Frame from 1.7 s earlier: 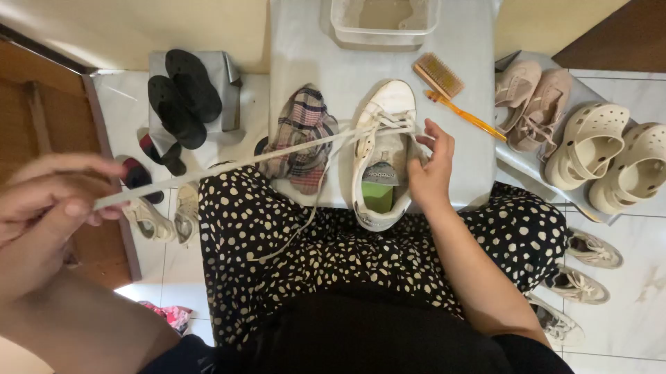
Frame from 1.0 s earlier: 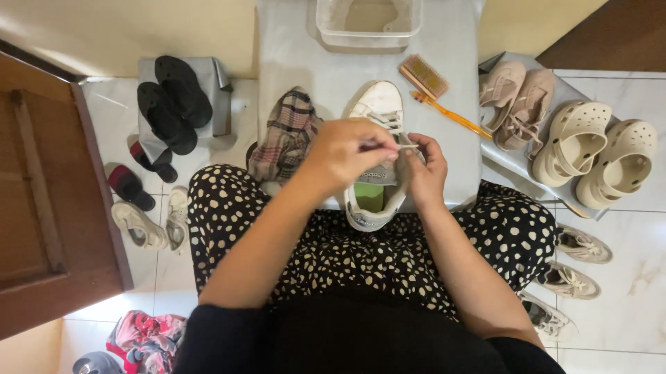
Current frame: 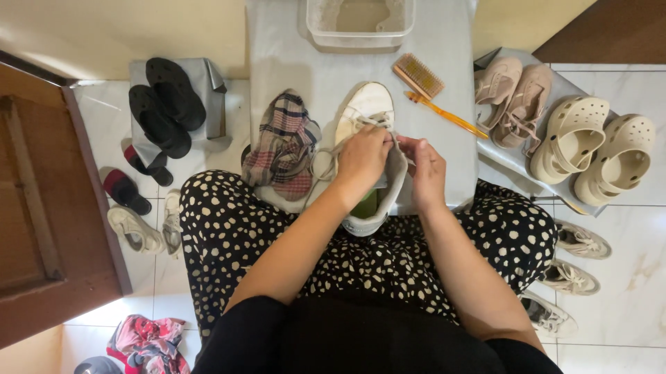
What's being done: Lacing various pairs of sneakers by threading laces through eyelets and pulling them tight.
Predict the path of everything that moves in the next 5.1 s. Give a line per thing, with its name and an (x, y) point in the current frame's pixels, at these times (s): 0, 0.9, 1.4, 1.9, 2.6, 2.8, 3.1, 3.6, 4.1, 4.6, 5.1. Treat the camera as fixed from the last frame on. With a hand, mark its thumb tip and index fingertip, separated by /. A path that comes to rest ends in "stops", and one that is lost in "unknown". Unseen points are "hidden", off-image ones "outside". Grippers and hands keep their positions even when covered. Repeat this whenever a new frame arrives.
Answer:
white shoelace: (359, 135) (393, 139) (415, 144) (414, 144) (367, 127) (361, 125) (366, 126) (364, 125) (349, 137) (315, 151) (342, 145)
left hand: (390, 146)/(387, 145) (349, 161)/(343, 124) (340, 163)/(337, 137) (351, 165)/(341, 146) (345, 158)/(344, 147) (337, 154)/(339, 141) (341, 158)/(344, 143) (350, 146)/(350, 140) (285, 119)/(288, 118) (167, 168)/(174, 167) (317, 154)/(321, 143)
right hand: (423, 139)/(400, 139) (511, 136)/(507, 136) (651, 197)/(646, 182) (655, 188)/(649, 174) (390, 134)/(388, 123) (364, 142)/(361, 136) (364, 149)/(359, 144) (360, 147)/(360, 136) (399, 172)/(411, 121) stops

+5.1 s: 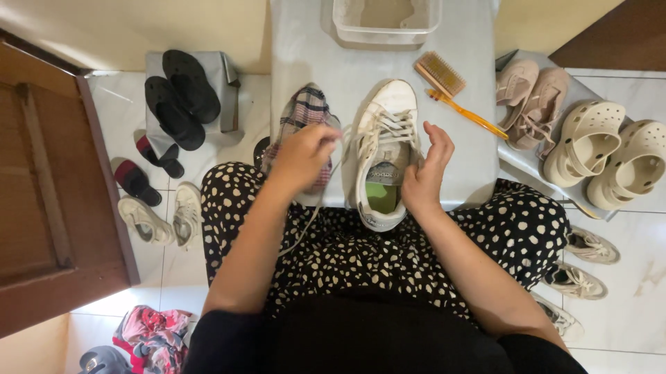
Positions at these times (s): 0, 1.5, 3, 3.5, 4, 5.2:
white shoelace: (359, 140) (381, 129) (374, 125) (400, 131) (414, 138) (381, 129)
left hand: (334, 148)/(338, 137) (384, 151)/(371, 159) (405, 147)/(400, 151) (389, 149)/(405, 131) (361, 155)/(374, 115) (353, 160)/(351, 152)
right hand: (417, 171)/(425, 121) (408, 161)/(412, 144) (413, 147)/(415, 142) (502, 132)/(498, 135) (585, 151)/(575, 132) (369, 157)/(371, 153)

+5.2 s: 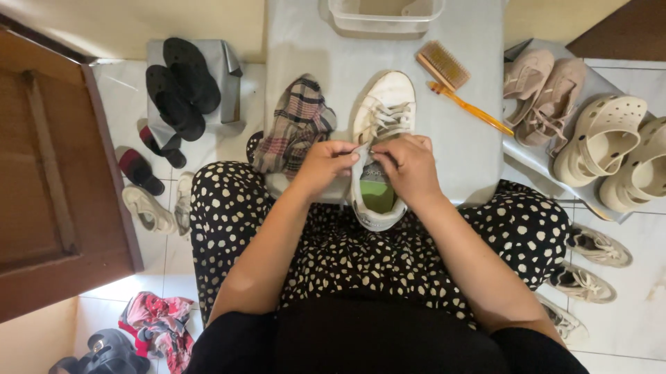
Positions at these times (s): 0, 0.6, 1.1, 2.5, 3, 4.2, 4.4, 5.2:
white shoelace: (387, 127) (387, 127) (382, 126) (369, 142) (383, 133) (383, 132) stops
left hand: (358, 157)/(356, 148) (365, 170)/(366, 155) (369, 151)/(368, 147) (314, 182)/(316, 177) (369, 145)/(362, 142) (397, 164)/(403, 161) (406, 154)/(394, 155) (403, 157)/(397, 156)
right hand: (374, 155)/(376, 151) (372, 159)/(378, 153) (376, 153)/(386, 146) (415, 146)/(419, 122) (415, 151)/(417, 125) (418, 152)/(422, 149) (428, 151)/(427, 149) (425, 151)/(424, 148)

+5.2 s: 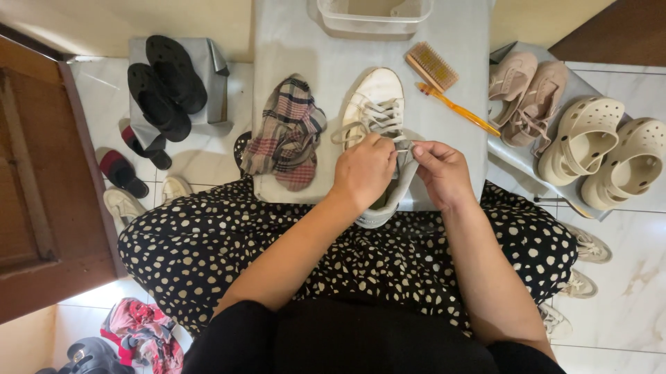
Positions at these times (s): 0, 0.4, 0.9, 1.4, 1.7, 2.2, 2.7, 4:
white shoelace: (375, 127) (373, 124) (372, 122) (394, 133) (396, 138) (381, 125) stops
left hand: (393, 156)/(387, 155) (396, 154)/(388, 154) (403, 149)/(394, 151) (348, 157)/(351, 124) (357, 156)/(353, 140) (356, 156)/(353, 147) (351, 158)/(348, 148) (357, 158)/(355, 153)
right hand: (414, 149)/(413, 146) (412, 149)/(411, 145) (406, 149)/(409, 143) (538, 126)/(522, 115) (539, 129)/(542, 128) (381, 138)/(386, 129) (360, 154)/(363, 151) (357, 159)/(370, 158)

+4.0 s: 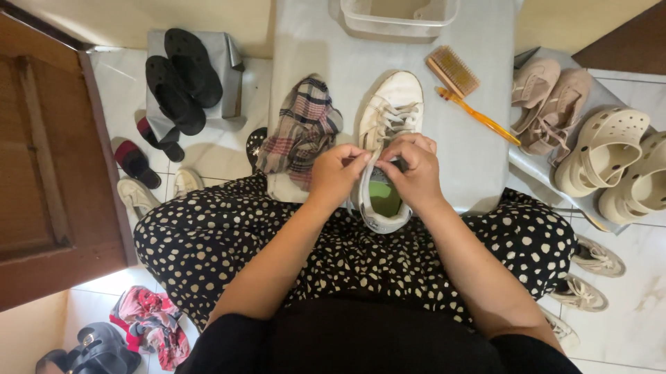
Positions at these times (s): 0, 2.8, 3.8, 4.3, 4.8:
white shoelace: (392, 127) (390, 133) (386, 134) (370, 147) (369, 149)
left hand: (371, 162)/(369, 156) (325, 162)/(329, 156) (363, 164)/(360, 158) (330, 159)/(335, 147) (329, 187)/(328, 164)
right hand: (371, 163)/(385, 162) outside/(623, 176) (397, 173)/(407, 146) stops

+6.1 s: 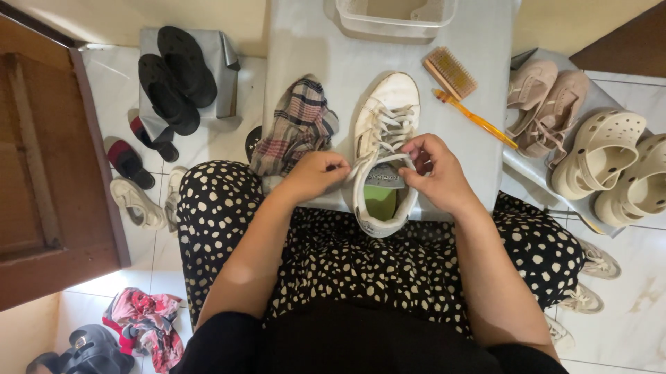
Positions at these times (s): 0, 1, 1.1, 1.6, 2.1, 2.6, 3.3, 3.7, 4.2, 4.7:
white shoelace: (381, 143) (363, 153) (362, 153) (395, 134) (389, 140) stops
left hand: (349, 174)/(348, 176) (271, 155)/(264, 173) (288, 161)/(269, 179) (413, 190)/(406, 172) (399, 169)/(395, 171) (397, 163)/(388, 170) (399, 168)/(391, 176) (399, 171)/(391, 176) (399, 167)/(392, 174) (395, 163)/(388, 172)
right hand: (400, 174)/(406, 153) (405, 171)/(411, 151) (406, 169)/(411, 153) (411, 171)/(415, 158) (417, 167)/(415, 157) (407, 173)/(412, 154) (404, 172)/(408, 155) (411, 171)/(413, 158) stops

